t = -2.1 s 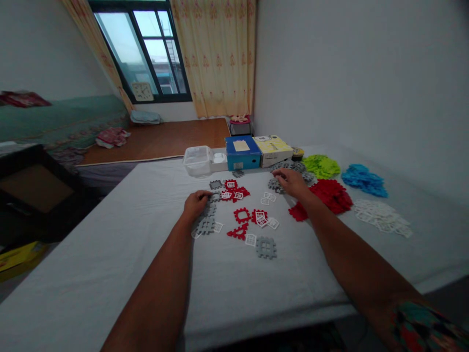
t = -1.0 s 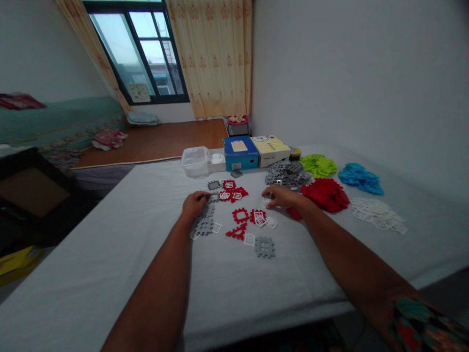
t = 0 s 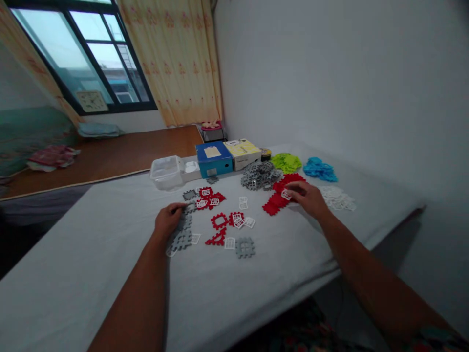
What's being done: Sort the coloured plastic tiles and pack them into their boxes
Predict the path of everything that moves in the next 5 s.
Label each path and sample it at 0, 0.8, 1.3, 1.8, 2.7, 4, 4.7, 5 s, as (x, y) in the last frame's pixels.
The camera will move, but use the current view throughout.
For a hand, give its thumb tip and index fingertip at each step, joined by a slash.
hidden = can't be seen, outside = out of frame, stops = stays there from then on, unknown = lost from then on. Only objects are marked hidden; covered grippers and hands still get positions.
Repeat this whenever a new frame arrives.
white lattice tile: (244, 205) (244, 205) (244, 204) (257, 198) hidden hidden hidden hidden
white lattice tile: (243, 199) (243, 199) (243, 199) (243, 199) (243, 199) (328, 187) hidden hidden
right hand: (290, 192)/(287, 188) (253, 208)/(245, 204) (245, 209)/(243, 208) (256, 197)/(253, 198) (271, 199)/(266, 197) (329, 186)/(327, 184) (242, 230)/(236, 223) (240, 229)/(237, 226)

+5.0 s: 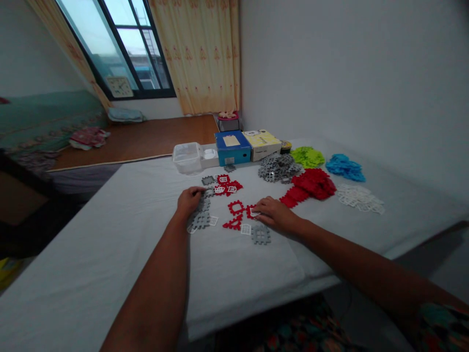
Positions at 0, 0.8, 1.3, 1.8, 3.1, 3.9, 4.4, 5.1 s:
white lattice tile: (255, 212) (360, 189) hidden hidden hidden hidden hidden hidden
white lattice tile: (266, 212) (266, 212) (266, 212) (268, 212) (266, 212) (356, 187) hidden hidden
white lattice tile: (257, 208) (257, 208) (257, 208) (257, 208) (257, 208) (257, 208) (255, 211) (245, 212)
red square tile with small holes: (251, 211) (251, 211) (251, 211) (251, 211) (251, 211) (251, 211) (253, 211) (259, 198)
right hand: (256, 216)/(253, 214) (362, 185)/(361, 185) (273, 216)/(269, 208) (274, 211)/(271, 213) (265, 214)/(266, 213) (359, 183)/(357, 184) (262, 218)/(254, 207) (259, 205)/(256, 199)

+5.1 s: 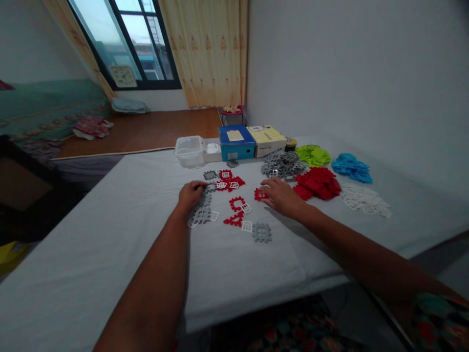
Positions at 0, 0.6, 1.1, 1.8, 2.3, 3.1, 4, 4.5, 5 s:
white lattice tile: (247, 226) (251, 218) (363, 187) hidden hidden hidden hidden hidden hidden
white lattice tile: (234, 185) (234, 185) (234, 185) (234, 185) (234, 185) (234, 185) (243, 192) (249, 205) (250, 206)
white lattice tile: (221, 185) (221, 185) (221, 185) (221, 185) (222, 190) (228, 196) stops
solid red square tile: (222, 187) (222, 187) (222, 187) (222, 187) (223, 192) (229, 197) stops
grey square frame tile: (210, 188) (210, 188) (210, 188) (210, 188) (211, 193) (215, 196) stops
left hand: (201, 189)/(206, 184) (200, 188)/(207, 184) (200, 188)/(204, 184) (195, 183)/(197, 179) stops
right hand: (261, 202)/(259, 196) (252, 217)/(253, 219) (361, 183)/(361, 183) (242, 194)/(237, 190) (223, 193)/(224, 195) (239, 187)/(241, 188) (246, 193)/(244, 193) (252, 210)/(248, 203) (251, 213)/(249, 208)

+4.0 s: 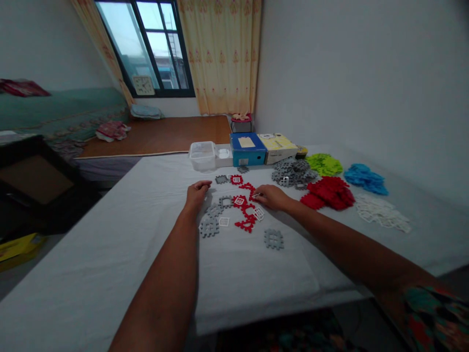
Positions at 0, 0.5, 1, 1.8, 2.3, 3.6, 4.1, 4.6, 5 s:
white lattice tile: (258, 214) (258, 214) (259, 214) (389, 207) hidden hidden hidden hidden hidden
white lattice tile: (255, 197) (262, 210) (263, 211) (397, 204) hidden hidden hidden hidden hidden
white lattice tile: (240, 201) (240, 201) (240, 201) (240, 201) (240, 201) (238, 201) (240, 197) (264, 197) (377, 200)
right hand: (257, 198)/(255, 198) (263, 216)/(259, 208) (262, 219)/(260, 213) (385, 198)/(387, 201) (391, 197)/(396, 194) (241, 207)/(236, 202) (243, 210)/(240, 201) (261, 198)/(266, 197) (375, 196)/(377, 196)

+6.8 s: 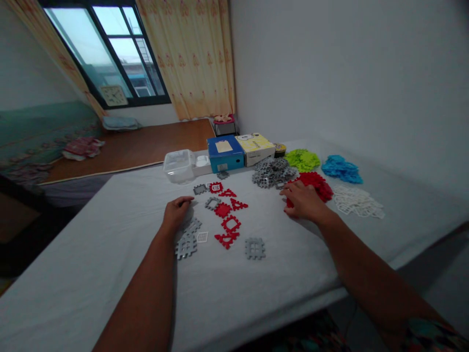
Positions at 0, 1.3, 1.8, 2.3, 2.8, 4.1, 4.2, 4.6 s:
red square frame tile: (231, 224) (231, 224) (231, 224) (231, 224) (231, 224) (297, 204) (297, 204) hidden
solid red square tile: (223, 210) (223, 210) (223, 210) (235, 212) (294, 204) hidden hidden hidden
red triangle tile: (238, 205) (295, 205) hidden hidden hidden hidden hidden hidden
grey square frame tile: (213, 203) (213, 203) (213, 203) (222, 213) stops
right hand: (285, 204)/(281, 194) (295, 207)/(295, 203) (229, 216)/(229, 207) (237, 220)/(233, 210) (291, 206)/(292, 197) (295, 205)/(296, 196) (300, 201)/(302, 194) (248, 240)/(243, 230)

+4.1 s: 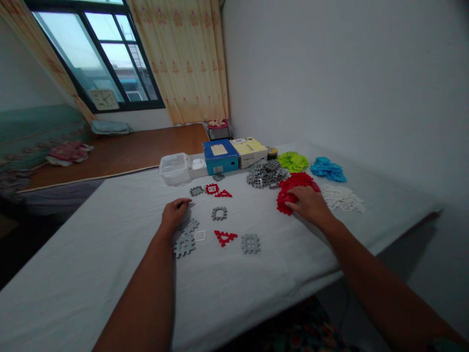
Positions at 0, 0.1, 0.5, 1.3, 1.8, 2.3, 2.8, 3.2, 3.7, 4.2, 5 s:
red triangle tile: (224, 238) (224, 238) (224, 238) (235, 227) (293, 195) hidden hidden hidden hidden hidden hidden
red square tile: (212, 189) (212, 189) (212, 189) (212, 189) (212, 189) (212, 189) (212, 189) (212, 189) (212, 189) (212, 191) (215, 203)
thin white square frame: hidden hidden hidden hidden (233, 233) (235, 234) (265, 214) (332, 201) hidden hidden hidden
right hand: (287, 202)/(288, 194) (292, 199)/(293, 193) (244, 237)/(239, 227) (236, 234)/(235, 226) (291, 192)/(292, 189) (235, 242)/(232, 234) (262, 214)/(257, 214) (339, 193)/(336, 187) (307, 188)/(303, 185) (216, 193)/(212, 190) (214, 199)/(213, 194)

